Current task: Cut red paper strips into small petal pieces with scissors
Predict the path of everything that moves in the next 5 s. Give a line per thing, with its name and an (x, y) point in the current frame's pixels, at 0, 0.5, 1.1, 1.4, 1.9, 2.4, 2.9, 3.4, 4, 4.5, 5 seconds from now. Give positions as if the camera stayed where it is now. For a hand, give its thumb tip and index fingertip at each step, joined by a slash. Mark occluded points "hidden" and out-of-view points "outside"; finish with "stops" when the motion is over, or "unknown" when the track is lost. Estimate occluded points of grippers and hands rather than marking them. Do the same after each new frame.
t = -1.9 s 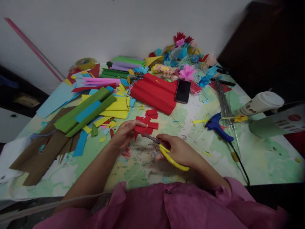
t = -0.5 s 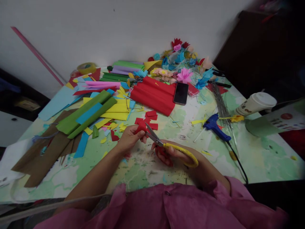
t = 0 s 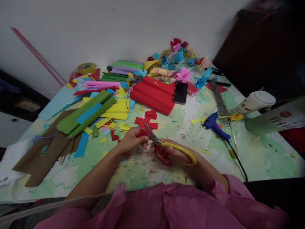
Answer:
scissors with yellow and red handles: (163, 146) (178, 124) (170, 117) (170, 123) (177, 122) stops
small red paper piece: (143, 132) (134, 121) (144, 129) hidden hidden hidden hidden hidden hidden hidden hidden
small red paper piece: (153, 126) (153, 126) (153, 126) (153, 126) (153, 126) (150, 128) (155, 129) (155, 127) (156, 130) stops
left hand: (152, 138)/(145, 147) (138, 119)/(140, 120) (149, 136)/(148, 124) (142, 128)/(140, 115) (117, 138)/(115, 129) (115, 137)/(112, 128) (159, 132)/(158, 134) (158, 130)/(156, 129) stops
right hand: (169, 147)/(153, 151) (179, 122)/(171, 122) (175, 127)/(176, 118) (177, 128)/(177, 122) (166, 131)/(167, 125) (156, 129)/(157, 130) (157, 131)/(157, 132) (158, 130)/(159, 131) (159, 134)/(159, 134) (160, 135)/(159, 136) (158, 132)/(160, 133)

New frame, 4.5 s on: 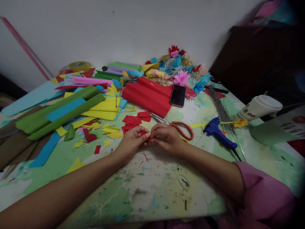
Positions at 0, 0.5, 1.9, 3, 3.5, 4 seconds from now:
left hand: (152, 134)/(148, 133) (150, 132)/(149, 134) (151, 137)/(149, 130) (150, 135)/(145, 126) stops

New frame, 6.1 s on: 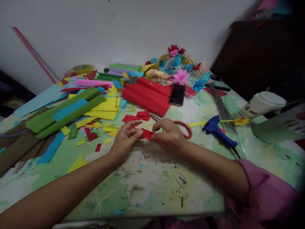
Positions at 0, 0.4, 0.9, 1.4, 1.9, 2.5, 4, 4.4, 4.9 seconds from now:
scissors with yellow and red handles: (173, 125) (173, 125) (173, 125) (164, 125) (167, 127) (166, 133) (165, 141) stops
right hand: (153, 136)/(152, 140) (152, 139)/(151, 129) (150, 136)/(151, 134) (163, 131)/(163, 128) (177, 137)/(173, 127) (168, 141)/(164, 129) (162, 152)/(164, 139) stops

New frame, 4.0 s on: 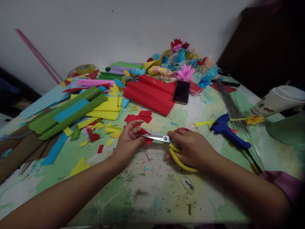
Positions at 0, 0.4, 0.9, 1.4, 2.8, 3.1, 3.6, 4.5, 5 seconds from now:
left hand: (148, 137)/(143, 122) (149, 135)/(143, 122) (148, 135)/(142, 121) (147, 134)/(141, 121) (146, 132)/(139, 119) (145, 131)/(138, 119) (148, 135)/(141, 120) (147, 133)/(140, 119) (150, 138)/(144, 121)

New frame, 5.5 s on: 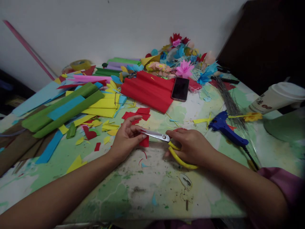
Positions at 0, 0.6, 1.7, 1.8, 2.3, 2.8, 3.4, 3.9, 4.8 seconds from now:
left hand: (148, 135)/(141, 118) (147, 132)/(140, 117) (145, 131)/(139, 117) (146, 132)/(140, 117) (147, 133)/(141, 117) (147, 132)/(140, 117) (144, 130)/(138, 116) (144, 129)/(136, 114) (144, 130)/(136, 114)

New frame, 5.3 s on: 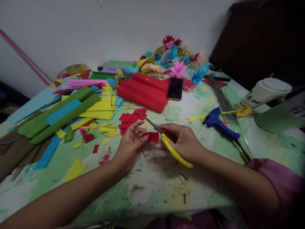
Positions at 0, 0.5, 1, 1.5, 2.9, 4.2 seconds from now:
scissors with yellow and red handles: (163, 135) (169, 133) (170, 135) (168, 141) stops
small red paper piece: (151, 137) (159, 145) (144, 134) (140, 133) (139, 134) (138, 135)
left hand: (150, 136)/(143, 123) (162, 151)/(160, 146) (148, 135)/(142, 130) (146, 133)/(142, 131) (145, 131)/(142, 132) (140, 130)/(139, 129)
right hand: (156, 146)/(158, 137) (161, 143)/(160, 129) (166, 143)/(168, 132) (163, 150)/(165, 135) (164, 150)/(167, 141) (163, 150)/(167, 141)

